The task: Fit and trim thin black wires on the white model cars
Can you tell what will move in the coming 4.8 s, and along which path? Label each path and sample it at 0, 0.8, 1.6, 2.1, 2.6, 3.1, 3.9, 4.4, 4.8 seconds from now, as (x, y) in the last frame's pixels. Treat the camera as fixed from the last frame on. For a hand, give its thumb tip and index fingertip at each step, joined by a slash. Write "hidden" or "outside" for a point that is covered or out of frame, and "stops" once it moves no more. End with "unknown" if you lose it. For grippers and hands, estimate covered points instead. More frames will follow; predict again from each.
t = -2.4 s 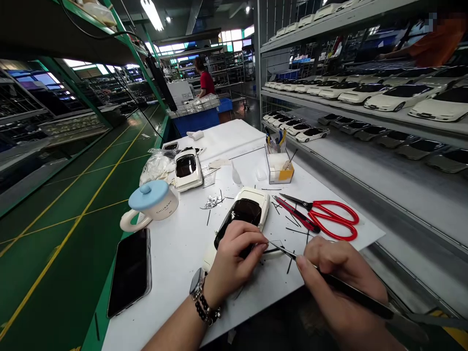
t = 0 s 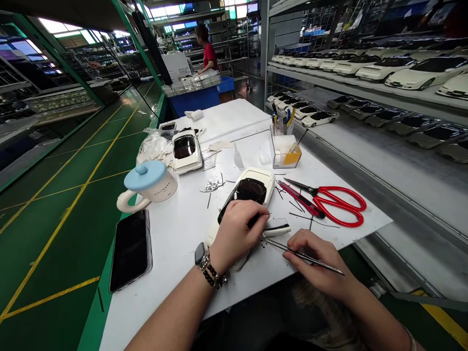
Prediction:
black tweezers: (306, 257) (305, 262) (307, 266) (304, 263) (312, 264) (301, 268) (300, 276) (302, 275) (305, 271)
right hand: (289, 252)/(295, 255) (287, 253)/(295, 261) (290, 258)/(297, 266) (288, 255)/(294, 263) (295, 257)/(301, 266) (285, 259)/(294, 269) (288, 267)/(288, 274) (288, 266)/(289, 274) (292, 265)/(294, 273)

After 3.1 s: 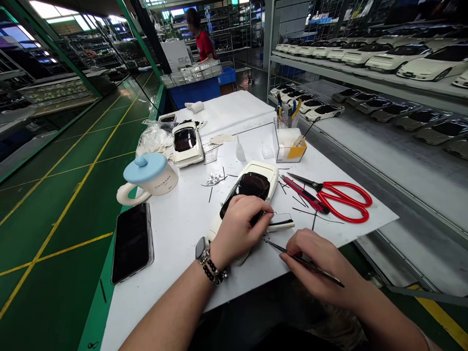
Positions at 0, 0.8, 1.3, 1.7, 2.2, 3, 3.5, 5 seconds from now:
black tweezers: (306, 263) (304, 272) (306, 270) (309, 266) (310, 264) (307, 269) (311, 267) (332, 236)
right hand: (289, 254)/(298, 264) (291, 262)/(292, 269) (291, 261)/(293, 269) (295, 260)/(298, 268) (293, 257)/(299, 265) (294, 263)/(292, 268) (295, 262)/(296, 270) (316, 225)/(326, 230)

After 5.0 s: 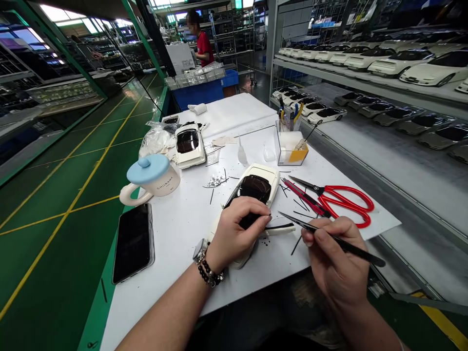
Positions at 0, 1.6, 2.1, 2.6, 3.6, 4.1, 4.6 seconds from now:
black tweezers: (333, 241) hidden hidden (396, 198) (333, 196) (393, 192) (303, 176)
red-handled scissors: (334, 199) (334, 199) (362, 202) (389, 205) (335, 204) (374, 195) (363, 192)

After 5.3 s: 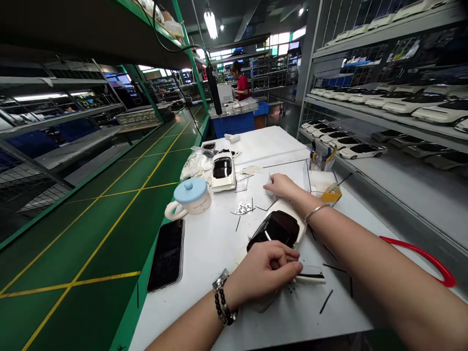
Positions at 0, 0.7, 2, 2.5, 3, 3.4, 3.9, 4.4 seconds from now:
small white glue bottle: (269, 186) (390, 225) (314, 236) (314, 236) (332, 189) (276, 182) stops
short thin black wire: (302, 260) (302, 244) (300, 238) (300, 238) (301, 242) (303, 252) (304, 255) (304, 255)
left hand: (302, 267)/(279, 277) (281, 232)/(280, 257) (276, 231)/(280, 255) (277, 231)/(280, 255) (279, 232)/(283, 258) (291, 244)/(300, 250) (295, 246)/(303, 254) (281, 251)/(286, 275)
right hand: (263, 184)/(267, 185) (375, 222)/(385, 227) (303, 237)/(318, 249) (303, 238)/(320, 251) (326, 195)/(342, 195) (268, 178)/(271, 176) (349, 227)/(348, 231) (336, 225)/(343, 228)

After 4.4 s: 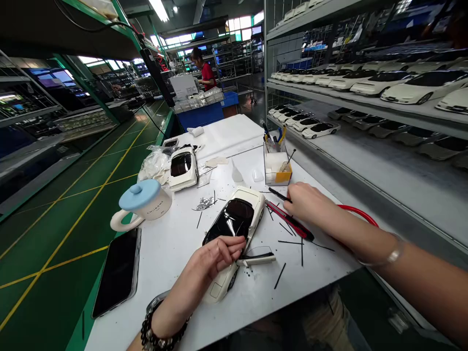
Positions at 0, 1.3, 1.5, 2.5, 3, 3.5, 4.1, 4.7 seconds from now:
black tweezers: (282, 196) (278, 228) (278, 229) (279, 230) (279, 229) (261, 218) (263, 214) (304, 154)
left hand: (221, 243)/(229, 266) (239, 271)/(241, 249) (251, 278)/(247, 245) (266, 274)/(248, 242) (267, 274)/(249, 241) (261, 283)/(249, 250) (223, 253)/(221, 245) (215, 249)/(214, 242)
right hand: (289, 204)/(293, 205) (263, 232)/(275, 236) (263, 232)/(275, 236) (263, 234)/(273, 237) (263, 233)/(273, 237) (255, 228)/(259, 228) (259, 226)/(271, 225) (293, 154)/(291, 149)

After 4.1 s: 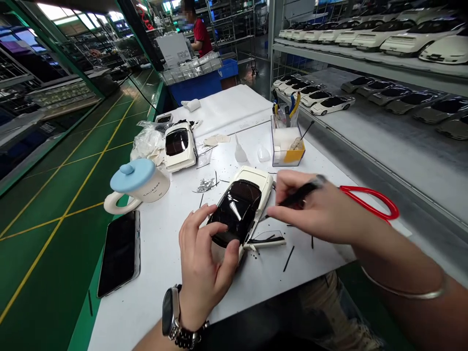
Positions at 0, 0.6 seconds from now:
black tweezers: (294, 198) (328, 127)
left hand: (230, 239)/(227, 230) (220, 235)/(220, 227)
right hand: (272, 210)/(287, 209) (309, 128)/(306, 122)

